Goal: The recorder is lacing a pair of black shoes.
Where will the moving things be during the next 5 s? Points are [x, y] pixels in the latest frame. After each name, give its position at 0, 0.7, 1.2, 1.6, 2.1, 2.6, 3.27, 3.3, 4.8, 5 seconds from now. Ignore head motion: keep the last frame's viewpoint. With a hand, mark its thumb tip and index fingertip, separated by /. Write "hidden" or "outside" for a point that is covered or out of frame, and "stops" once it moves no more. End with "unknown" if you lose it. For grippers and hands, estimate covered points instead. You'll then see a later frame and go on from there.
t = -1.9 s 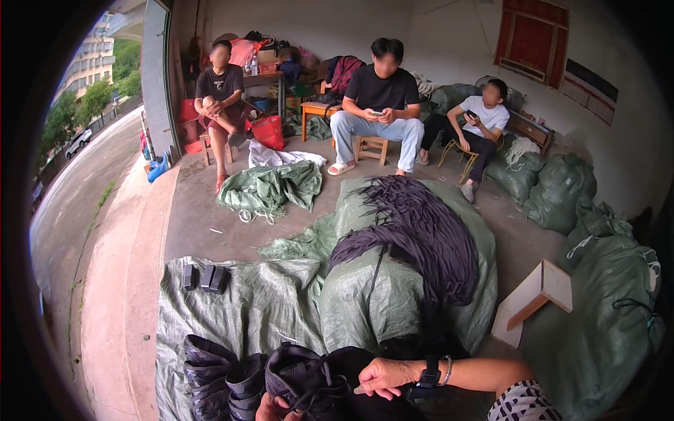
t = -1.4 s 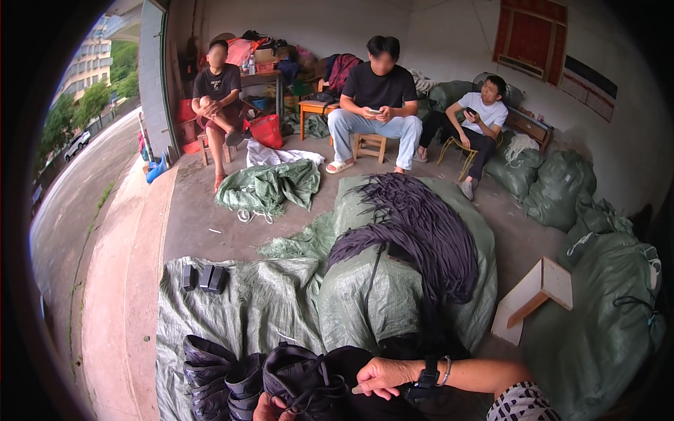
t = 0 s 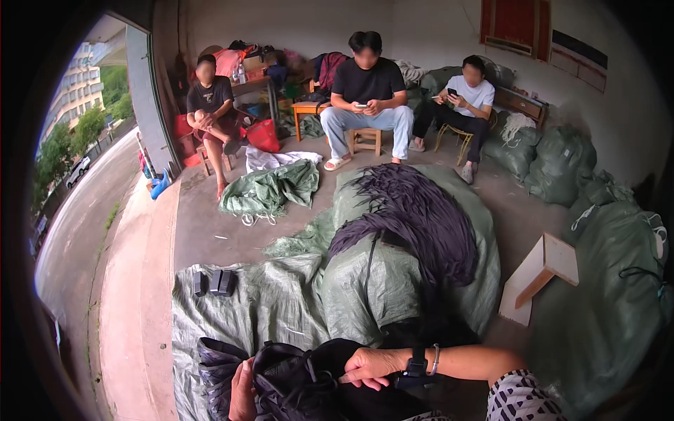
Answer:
black laced shoe: [293, 383] [289, 380] [292, 381] [288, 373] [293, 370] [291, 370] [295, 371] [296, 370] [295, 361] [295, 362]
left hand: [246, 364]/[262, 358] [245, 353]/[259, 353] [245, 351]/[264, 351] [247, 355]/[266, 353] [256, 364]/[265, 351] [259, 358]/[275, 358] [260, 360]/[279, 357] [260, 360]/[279, 358] [256, 354]/[277, 354] [255, 354]/[278, 352]
right hand: [342, 378]/[361, 385] [323, 359]/[322, 362] [333, 348]/[325, 338] [418, 344]/[414, 335] [401, 381]/[402, 374] [384, 411]/[399, 408] [370, 256]/[372, 224] [367, 266]/[369, 234] [371, 407]/[345, 391] [359, 397]/[335, 371]

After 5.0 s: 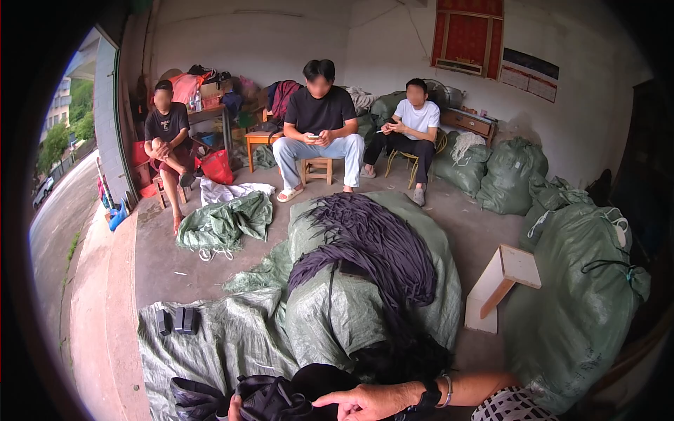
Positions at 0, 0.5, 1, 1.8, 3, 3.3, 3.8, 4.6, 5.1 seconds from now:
right hand: outside/[315, 405] [329, 419]/[303, 398] [333, 413]/[311, 388] outside/[333, 409] outside/[351, 395] outside/[385, 408] outside/[376, 404] outside/[377, 401] outside/[374, 408]

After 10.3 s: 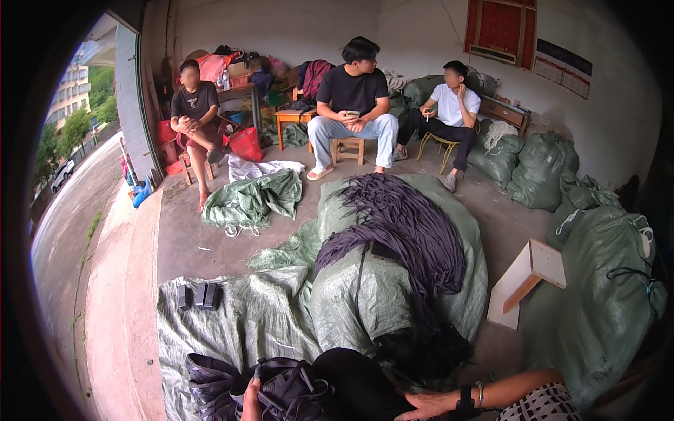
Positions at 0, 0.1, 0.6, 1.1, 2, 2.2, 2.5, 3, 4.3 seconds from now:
black laced shoe: [291, 390] [291, 390] [291, 391] [291, 391] [231, 407] outside outside [271, 405] [278, 397]
right hand: [397, 419]/[402, 394] [397, 418]/[401, 392] [397, 418]/[400, 392] [397, 418]/[400, 392] [339, 387]/[330, 375] [337, 378]/[333, 371] [314, 375]/[303, 361] [280, 374]/[272, 362] [264, 370]/[264, 373]

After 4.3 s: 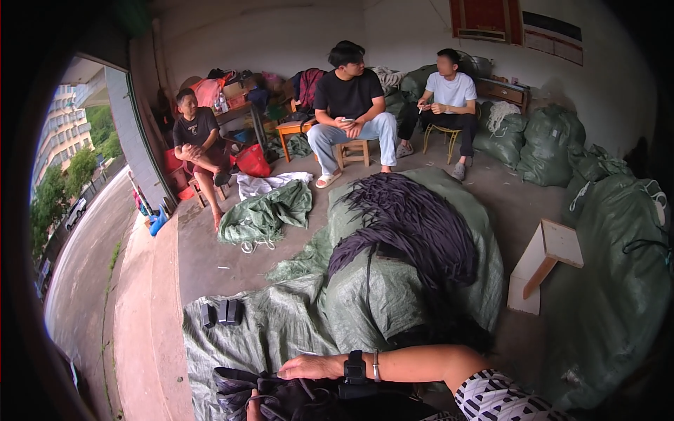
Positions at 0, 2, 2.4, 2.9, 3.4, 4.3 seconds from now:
black laced shoe: [295, 401] [294, 404] [295, 403] [299, 410] outside outside
left hand: [254, 391]/[273, 389] [252, 396]/[277, 397] [251, 395]/[276, 395] [247, 397]/[268, 398] [234, 406]/[259, 397] outside
right hand: [278, 376]/[280, 379] [279, 382]/[292, 391] [279, 380]/[294, 385] [270, 387]/[282, 395] [257, 394]/[273, 391] outside/[225, 412]

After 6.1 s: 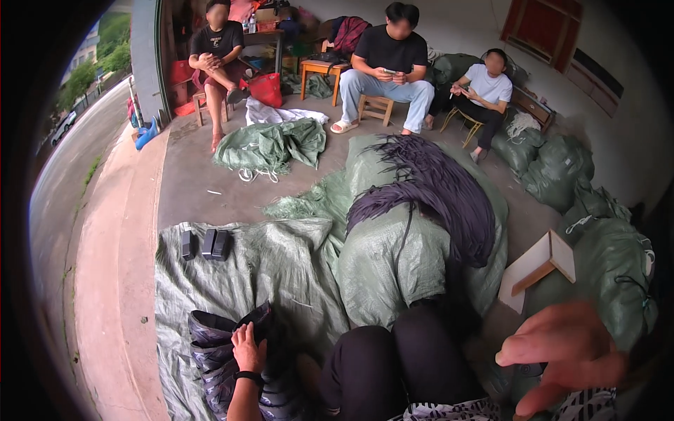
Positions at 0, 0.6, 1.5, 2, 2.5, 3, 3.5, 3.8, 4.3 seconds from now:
left hand: [265, 341]/[250, 322] [264, 363]/[250, 342] outside/[328, 403] outside/[326, 405] outside outside outside outside outside
right hand: [524, 414]/[597, 342] [544, 415]/outside [407, 404]/[366, 410] [497, 351]/[491, 339] unknown

